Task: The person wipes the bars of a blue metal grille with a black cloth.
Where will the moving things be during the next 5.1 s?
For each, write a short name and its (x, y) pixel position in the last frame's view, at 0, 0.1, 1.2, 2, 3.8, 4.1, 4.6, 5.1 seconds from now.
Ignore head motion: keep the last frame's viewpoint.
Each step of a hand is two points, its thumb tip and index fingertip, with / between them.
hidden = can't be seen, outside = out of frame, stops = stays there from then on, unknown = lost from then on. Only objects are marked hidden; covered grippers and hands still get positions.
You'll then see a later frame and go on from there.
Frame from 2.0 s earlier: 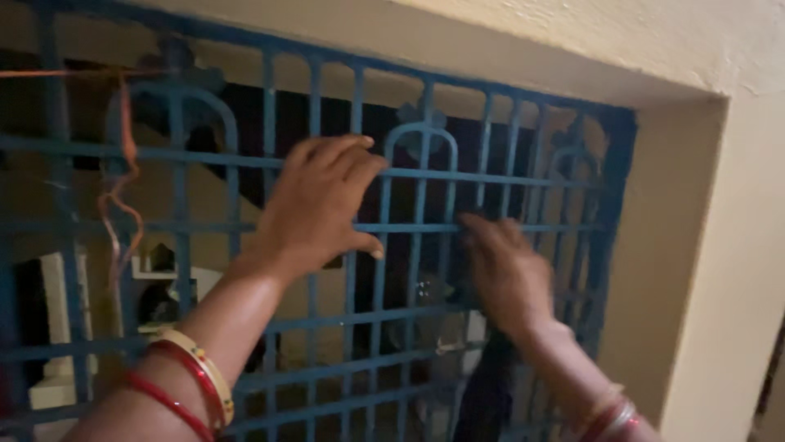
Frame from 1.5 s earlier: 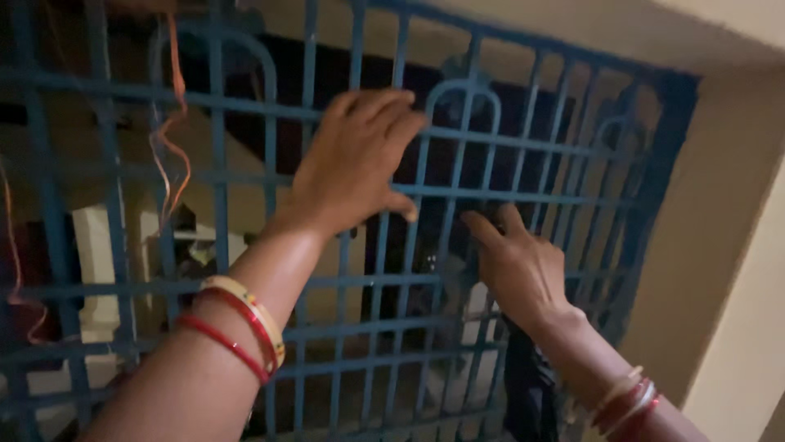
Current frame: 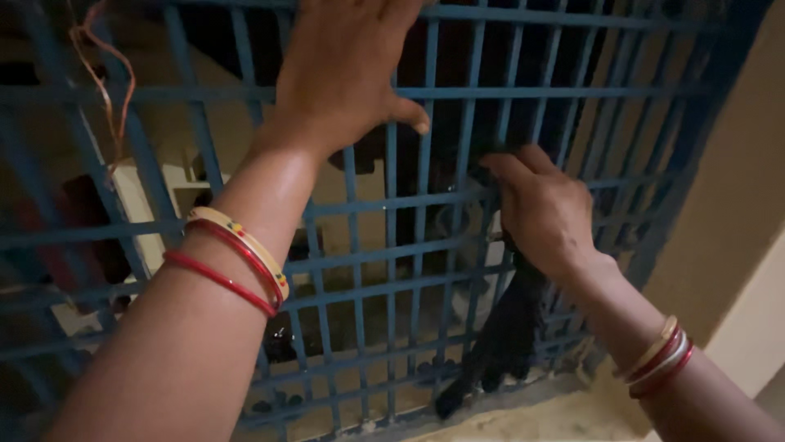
black cloth: (513, 313) (525, 304) (503, 220) (535, 311) (517, 310) (517, 288) (518, 269) (526, 280)
left hand: (430, 120)/outside (426, 122)/(424, 0) (479, 91)/(444, 6) (484, 78)/outside unknown
right hand: (505, 171)/(487, 154) (504, 166)/(492, 148) (506, 140)/(512, 134) (504, 159)/(511, 153) (502, 154)/(514, 143) (498, 123)/(510, 118) (506, 117)/(513, 113) (511, 113)/(520, 108)

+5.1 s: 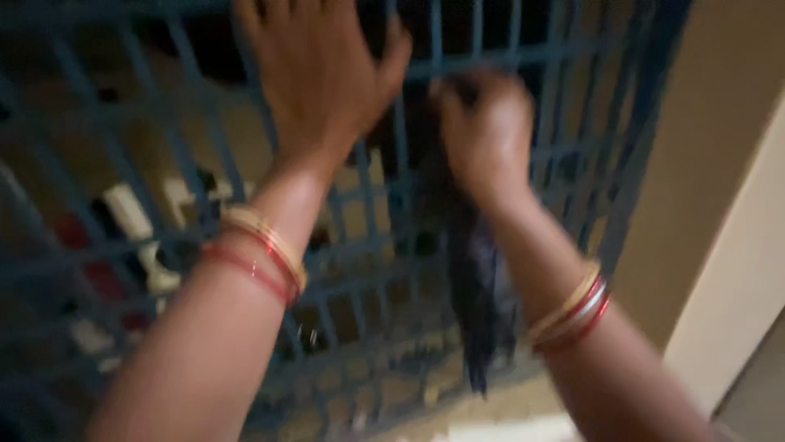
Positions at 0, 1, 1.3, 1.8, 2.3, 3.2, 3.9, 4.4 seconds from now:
black cloth: (476, 258) (487, 207) (494, 199) (526, 246) (503, 253) (526, 234) (507, 244) (502, 243)
left hand: (394, 26)/outside (380, 13)/outside (371, 13)/outside (366, 24)/outside (362, 24)/outside (432, 109)/(403, 56) (527, 137)/(520, 144) (480, 73)/(455, 13)
right hand: (439, 91)/(450, 84) (471, 139)/(483, 127) (478, 149)/(490, 121) (467, 155)/(462, 145) (462, 162)/(453, 148) (570, 132)/(542, 140) (533, 162)/(554, 151) (487, 102)/(523, 86)

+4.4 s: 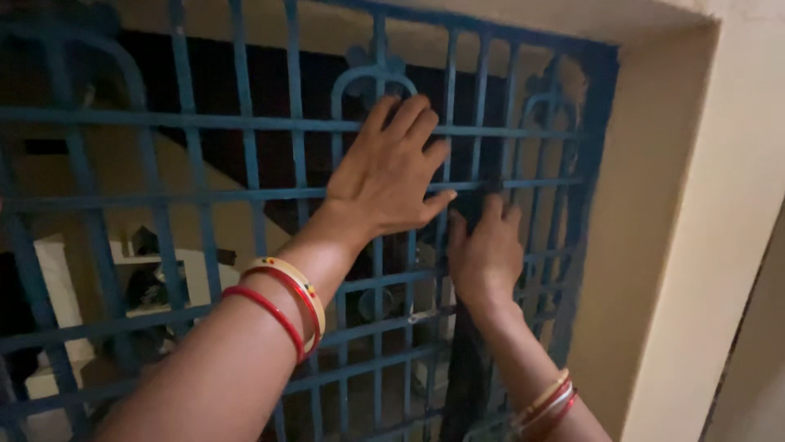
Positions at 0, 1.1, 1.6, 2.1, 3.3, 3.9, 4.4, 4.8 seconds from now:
black cloth: (469, 344) (478, 309) (494, 327) (506, 325) (520, 337) (516, 338) (528, 304) (538, 328)
left hand: (452, 192)/(433, 143) (461, 191)/(429, 156) (458, 189)/(424, 157) (457, 187)/(424, 159) (477, 184)/(427, 157) stops
right hand: (455, 213)/(485, 202) (489, 235)/(502, 243) (484, 233)/(508, 216) (488, 200)/(516, 190) (508, 231)/(516, 224) (511, 237)/(519, 232) (533, 193)/(552, 187) (529, 233)/(536, 231)

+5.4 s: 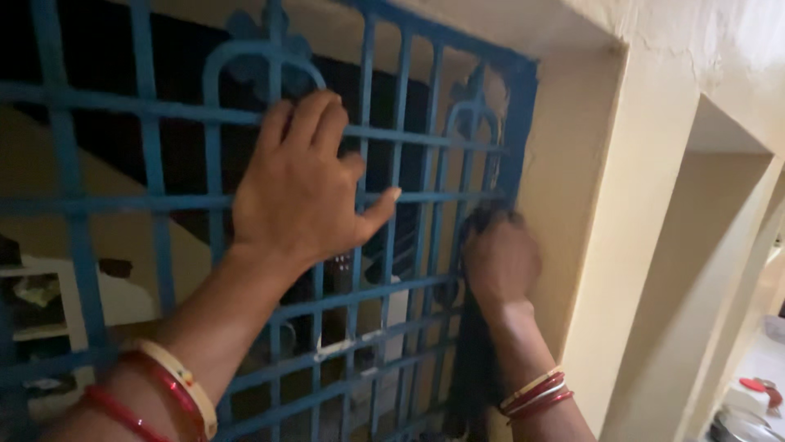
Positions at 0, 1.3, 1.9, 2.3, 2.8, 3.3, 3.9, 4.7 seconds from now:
black cloth: (476, 338) (436, 335) (391, 370) (358, 358) (364, 380) (319, 415) (292, 365) (234, 373)
left hand: (392, 196)/(335, 168) (240, 226)/(219, 138) (226, 224)/(194, 145) (226, 216)/(188, 141) (176, 230)/(168, 149) (205, 227)/(163, 162) (144, 241)/(105, 156) (60, 220)/outside
right hand: (473, 227)/(492, 227) (445, 251)/(455, 252) (380, 264)/(401, 261) (355, 232)/(373, 233) (354, 276)/(376, 285) (312, 270)/(336, 282) (267, 223)/(297, 232) (220, 242)/(252, 257)

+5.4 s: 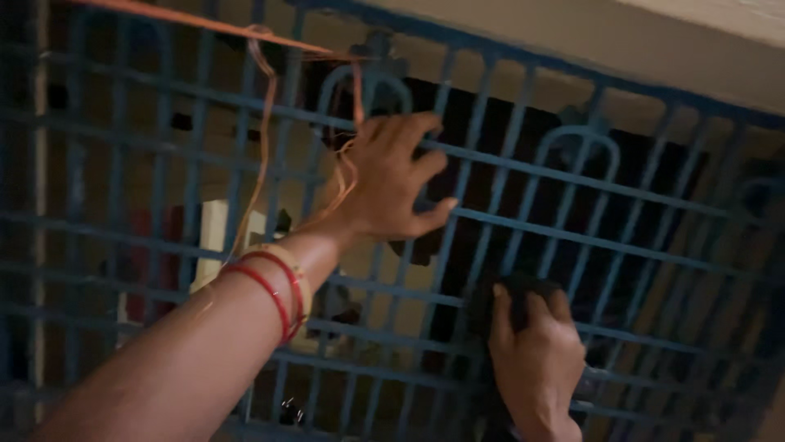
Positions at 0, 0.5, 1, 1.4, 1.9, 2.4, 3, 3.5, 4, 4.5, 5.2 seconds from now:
black cloth: (488, 362) (477, 376) (511, 354) (599, 389) (485, 373) (493, 359) (521, 390) (495, 407) (478, 409) (532, 406) outside
left hand: (455, 198)/(441, 159) (459, 187)/(438, 168) (448, 178)/(433, 163) (450, 179)/(435, 163) (451, 179)/(434, 163) (451, 178)/(437, 162) (451, 179)/(436, 163) (447, 180)/(434, 165) (448, 179)/(435, 164) (443, 171)/(432, 165) (447, 167)/(433, 164)
right hand: (502, 290)/(517, 303) (482, 251)/(495, 267) (523, 319)/(520, 306) (652, 377)/(570, 311) (487, 245)/(502, 244) (481, 257)/(487, 241) (525, 284)/(540, 272) (496, 321)/(483, 292) (451, 350)/(431, 314) (560, 342)/(527, 302) (635, 362)/(622, 325)

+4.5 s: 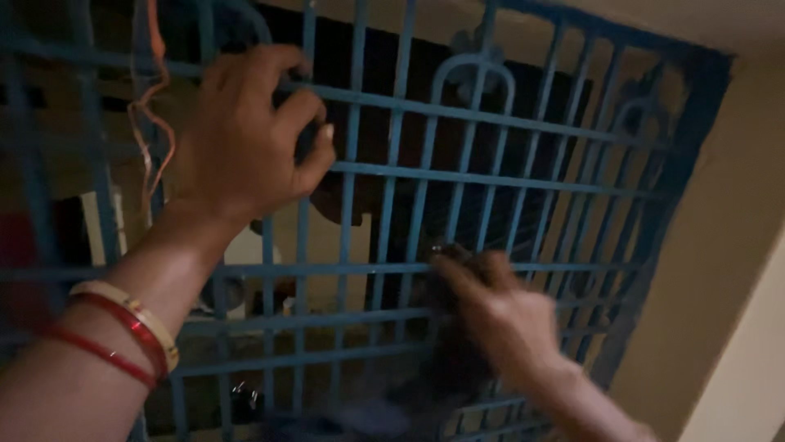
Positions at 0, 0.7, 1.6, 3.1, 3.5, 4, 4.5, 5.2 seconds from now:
black cloth: (451, 356) (511, 377) (546, 366) (532, 347) (529, 339) (503, 385) (430, 367) (403, 380)
left hand: (321, 126)/(306, 120) (322, 120)/(305, 118) (419, 219)/(413, 161) (426, 223)/(416, 163) (516, 374)/(479, 391) (483, 353)/(472, 372) (415, 267)/(411, 183) (407, 235)/(402, 185)
right hand: (471, 288)/(436, 255) (537, 290)/(524, 258) (571, 266)/(583, 249) (573, 249)/(585, 226) (591, 221)/(594, 195) (524, 330)/(529, 309) (433, 287)/(448, 254) (385, 303)/(378, 277)

